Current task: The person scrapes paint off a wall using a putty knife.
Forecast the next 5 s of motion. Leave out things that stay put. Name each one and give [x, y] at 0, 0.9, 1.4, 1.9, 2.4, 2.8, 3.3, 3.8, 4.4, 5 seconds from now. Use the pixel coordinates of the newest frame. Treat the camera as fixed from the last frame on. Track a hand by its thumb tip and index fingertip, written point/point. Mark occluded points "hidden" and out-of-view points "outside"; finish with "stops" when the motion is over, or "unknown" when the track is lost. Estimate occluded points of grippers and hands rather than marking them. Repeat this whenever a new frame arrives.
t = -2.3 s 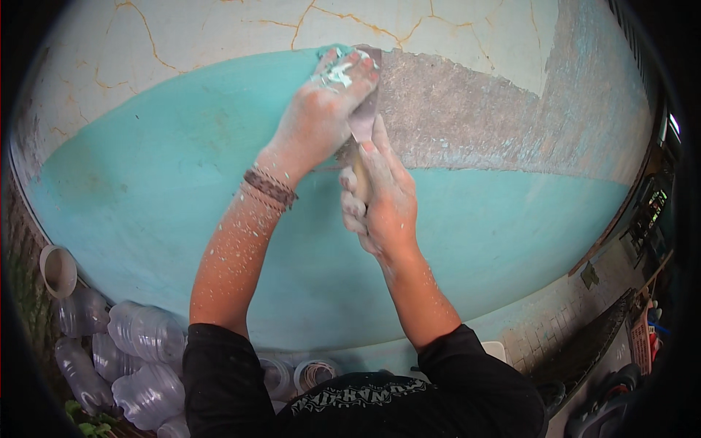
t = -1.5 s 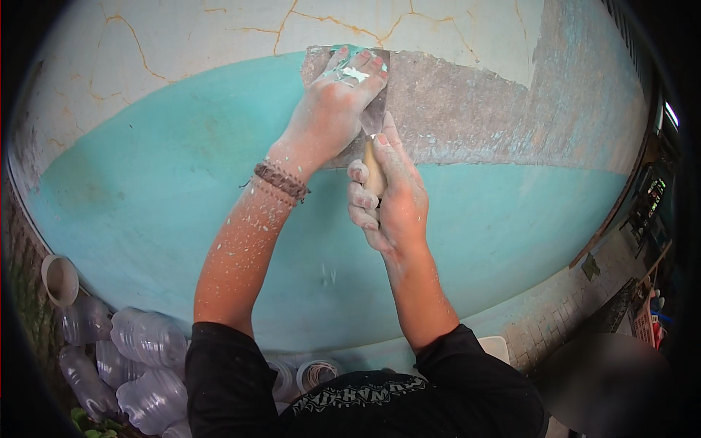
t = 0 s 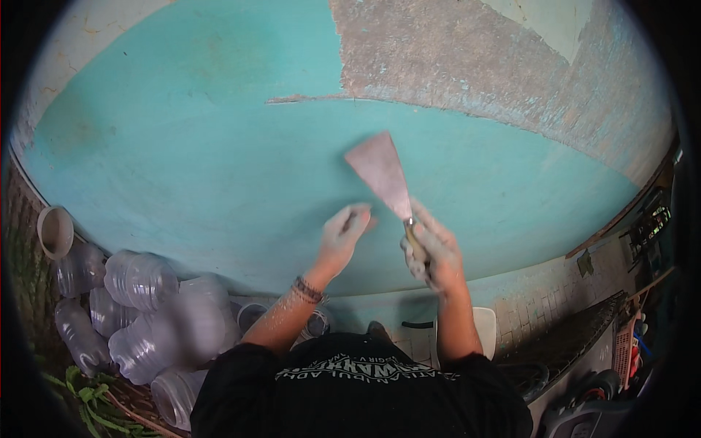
putty knife with wooden handle: [392, 191] [368, 150] [341, 129] [339, 149] [345, 119] [341, 93] [339, 96] [331, 59] [346, 63] [361, 60]
left hand: [363, 216]/[368, 209] [352, 118]/[375, 122] [338, 107]/[357, 121] [349, 111]/[356, 128] [358, 94]/[364, 114] [352, 58]/[359, 82] [358, 49]/[360, 75] [351, 13]/[355, 38] [368, 13]/[365, 41] [380, 12]/[380, 35]
right hand: [416, 224]/[405, 205] [392, 179]/[385, 157] [361, 181]/[359, 156] [346, 185]/[353, 159] [351, 171]/[355, 144] [347, 145]/[352, 119] [338, 129]/[345, 100] [333, 88]/[341, 67] [345, 84]/[352, 60] [361, 84]/[369, 64]

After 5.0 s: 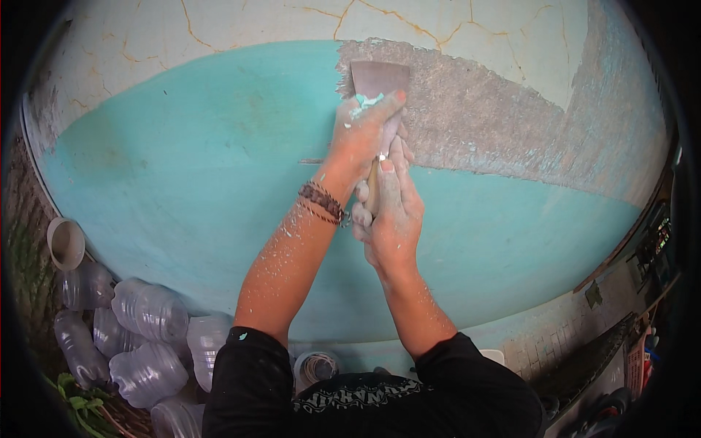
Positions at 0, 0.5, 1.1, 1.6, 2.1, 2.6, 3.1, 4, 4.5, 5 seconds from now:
putty knife with wooden handle: [386, 129] [398, 117] [403, 114] [360, 231] [369, 195] [405, 149] [411, 144] [346, 223] [336, 213] [330, 203]
left hand: [403, 85]/[401, 105] [414, 82]/[412, 101] [420, 77]/[416, 97] [369, 209]/[369, 221] [383, 172]/[383, 185] [425, 114]/[418, 136] [429, 111]/[422, 131] [339, 253]/[355, 269] [328, 242]/[345, 261] [324, 245]/[337, 260]
right hand: [388, 154]/[392, 132] [402, 153]/[402, 130] [406, 145]/[406, 125] [363, 265]/[370, 241] [373, 236]/[380, 211] [407, 183]/[407, 160] [411, 175]/[411, 153] [344, 201]/[336, 205] [326, 178]/[327, 186] [322, 174]/[326, 186]

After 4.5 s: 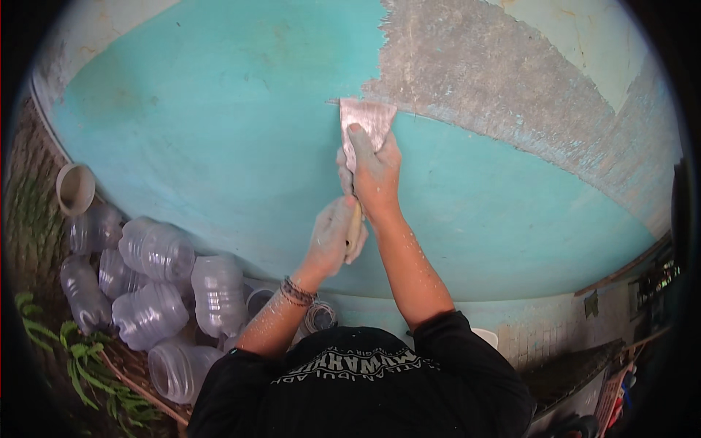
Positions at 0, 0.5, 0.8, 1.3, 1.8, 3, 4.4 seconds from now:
putty knife with wooden handle: [361, 162] [356, 151] [353, 149] [365, 144] [367, 128] [382, 94] [380, 63]
left hand: [348, 193]/[363, 216] [344, 196]/[355, 215] [345, 191]/[356, 209] [363, 186]/[372, 204] [365, 171]/[375, 191] [371, 132]/[390, 162] [373, 98]/[396, 132]
right hand: [355, 122]/[355, 131] [351, 118]/[354, 131] [350, 112]/[352, 128] [366, 104]/[364, 115] [366, 86]/[370, 95] [379, 59]/[379, 71] [374, 24]/[378, 38]

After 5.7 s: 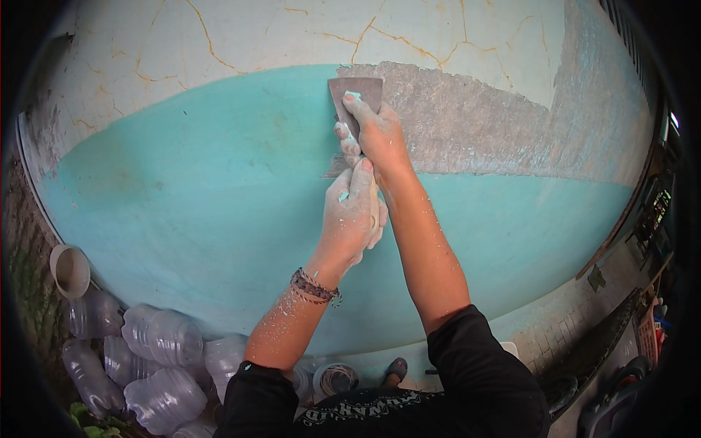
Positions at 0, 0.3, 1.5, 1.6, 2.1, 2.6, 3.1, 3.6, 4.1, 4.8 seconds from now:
putty knife with wooden handle: [360, 136] [360, 171] [340, 222] [339, 224] [340, 216] [342, 213] [342, 189] [342, 195] [341, 169] [352, 167]
left hand: [366, 151]/[379, 177] [365, 197]/[378, 218] [343, 253]/[357, 262] [342, 253]/[355, 261] [343, 246]/[356, 252] [348, 236]/[359, 252] [343, 229]/[357, 244] [343, 214]/[360, 230] [343, 206]/[362, 216] [354, 200]/[371, 216]
right hand: [348, 92]/[351, 104] [349, 134]/[350, 145] [332, 192]/[332, 201] [332, 192]/[332, 201] [332, 185]/[333, 196] [332, 169]/[333, 182] [333, 162]/[334, 171] [332, 149]/[333, 161] [332, 141]/[332, 154] [343, 138]/[343, 145]

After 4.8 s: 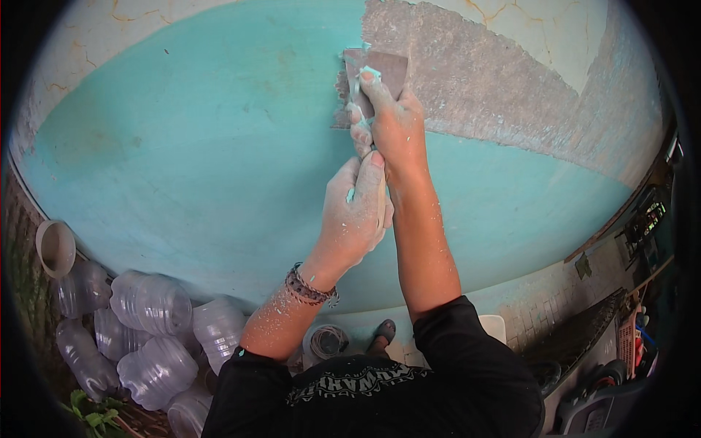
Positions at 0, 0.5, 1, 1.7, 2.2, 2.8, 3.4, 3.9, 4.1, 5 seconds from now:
putty knife with wooden handle: [372, 118] [369, 128] [366, 94] [369, 79] [373, 73] [363, 119] [368, 301] [341, 292] [352, 270] [396, 196]
left hand: [374, 159]/[390, 178] [374, 152]/[390, 172] [367, 135]/[386, 159] [374, 112]/[390, 144] [381, 93]/[397, 130] [360, 161]/[376, 185] [318, 308]/[312, 303] [306, 277]/[310, 282] [311, 277]/[316, 286] [259, 345]/[264, 347]
right hand: [364, 82]/[361, 92] [361, 74]/[359, 89] [356, 60]/[355, 75] [358, 38]/[360, 52] [360, 27]/[364, 40] [353, 86]/[353, 101] [358, 309]/[361, 302] [371, 318]/[363, 308] [386, 289]/[375, 272] [412, 226]/[411, 210]

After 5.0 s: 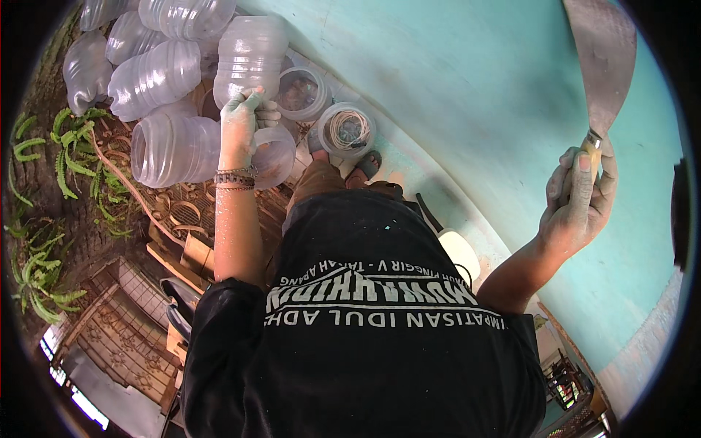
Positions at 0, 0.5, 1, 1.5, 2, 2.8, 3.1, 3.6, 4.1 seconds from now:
putty knife with wooden handle: [601, 101] [619, 110] [636, 95] hidden [637, 61] [628, 59] [637, 70] hidden hidden
left hand: [260, 87]/[266, 92] [299, 69]/[299, 74] unknown
right hand: [583, 152]/[591, 134] [598, 162]/[614, 144] [626, 218]/[637, 139] [647, 219]/[658, 159] [618, 165]/[636, 123] [617, 164]/[630, 115] [625, 188]/[644, 133] unknown

